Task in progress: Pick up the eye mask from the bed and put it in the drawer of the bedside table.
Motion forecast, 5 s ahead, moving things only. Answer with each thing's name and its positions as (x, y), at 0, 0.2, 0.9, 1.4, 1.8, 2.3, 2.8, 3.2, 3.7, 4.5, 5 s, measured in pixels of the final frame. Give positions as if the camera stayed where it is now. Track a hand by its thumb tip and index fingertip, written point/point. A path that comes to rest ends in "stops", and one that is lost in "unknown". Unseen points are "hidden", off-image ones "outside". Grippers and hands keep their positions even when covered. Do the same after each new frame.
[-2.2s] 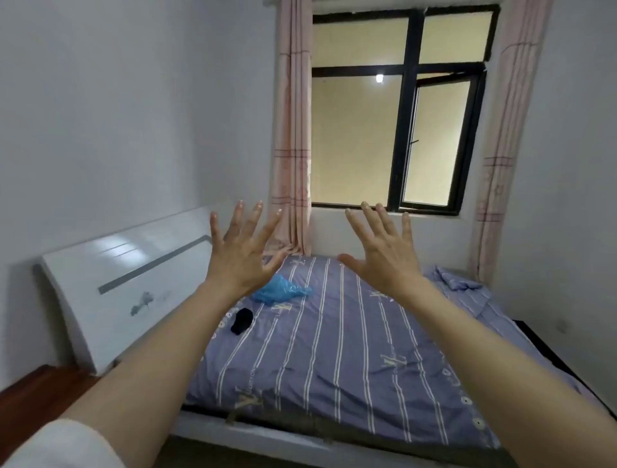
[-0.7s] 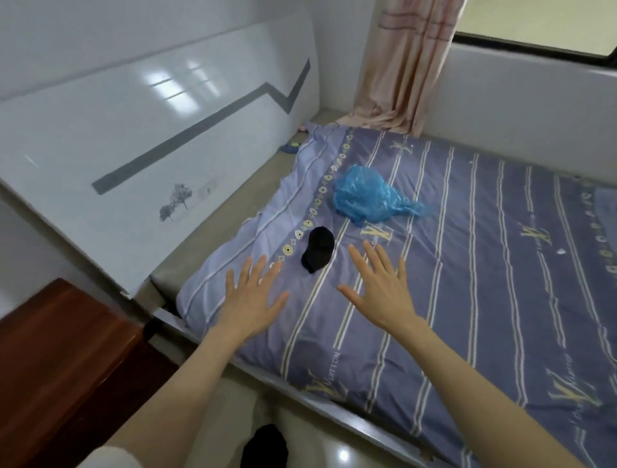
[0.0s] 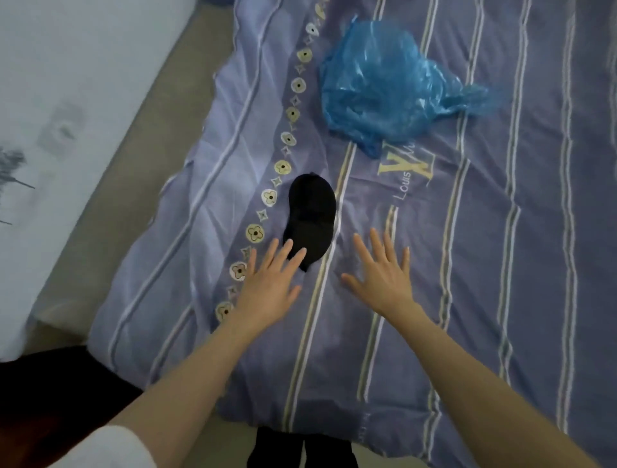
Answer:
pink and black eye mask: (310, 218) (310, 218) (318, 226) (307, 301) (90, 422) hidden hidden hidden hidden hidden hidden
left hand: (298, 281)/(302, 244) (309, 268)/(314, 237) (308, 265)/(307, 260) (275, 308)/(283, 301) outside unknown
right hand: (342, 270)/(357, 230) (342, 279)/(355, 243) (350, 291)/(357, 264) (327, 285)/(336, 251) (116, 415)/(138, 384) unknown

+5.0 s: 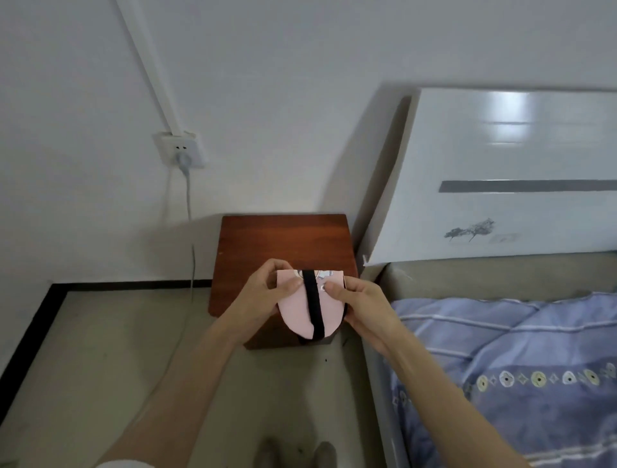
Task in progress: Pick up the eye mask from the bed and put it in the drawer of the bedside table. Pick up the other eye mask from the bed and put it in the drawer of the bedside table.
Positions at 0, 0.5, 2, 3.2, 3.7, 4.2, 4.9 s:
pink and black eye mask: (310, 303) (328, 347) (296, 356) (248, 329) (248, 329) hidden hidden
wooden bedside table drawer: (273, 328) (273, 328) (284, 340) (280, 346) stops
left hand: (300, 281)/(297, 276) (246, 342)/(222, 328) (243, 353)/(227, 352) (236, 374)/(227, 366) (356, 409)/(364, 368) outside unknown
right hand: (324, 289)/(317, 287) (331, 335)/(346, 320) (304, 349)/(301, 348) (273, 353)/(281, 334) (420, 461)/(455, 430) unknown

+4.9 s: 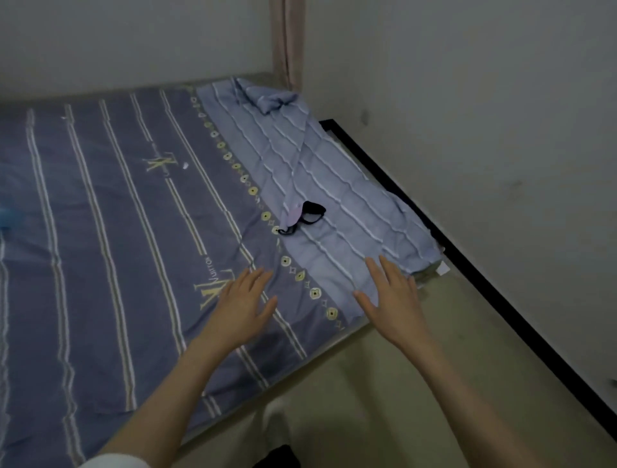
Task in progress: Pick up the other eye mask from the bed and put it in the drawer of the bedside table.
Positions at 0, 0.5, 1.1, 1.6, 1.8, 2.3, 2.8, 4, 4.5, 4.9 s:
purple and black eye mask: (301, 214) (301, 214) (304, 205) (310, 187) (305, 170) (273, 133) (227, 351) hidden hidden hidden
left hand: (274, 296)/(269, 268) (316, 233)/(306, 220) (300, 214)/(294, 210) (297, 192)/(295, 193) (290, 167)/(290, 167) (295, 167)/(286, 150) (286, 384)/(268, 390) unknown
right hand: (354, 289)/(367, 256) (372, 222)/(375, 205) (349, 236)/(346, 217) (327, 190)/(329, 170) (317, 164)/(312, 164) (283, 124)/(275, 142) (244, 326)/(226, 346) unknown

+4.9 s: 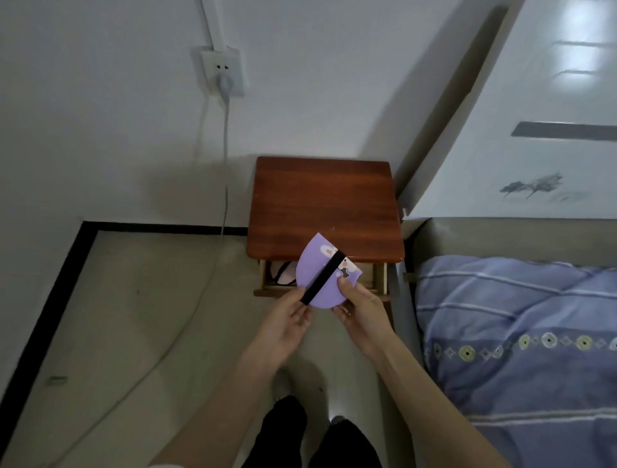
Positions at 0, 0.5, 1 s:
purple and black eye mask: (326, 273) (340, 280) (339, 275)
left hand: (308, 289)/(314, 287) (319, 302)/(321, 300) (300, 302)/(300, 293)
right hand: (338, 279)/(329, 274) (348, 288)/(345, 285) (351, 275)/(351, 275)

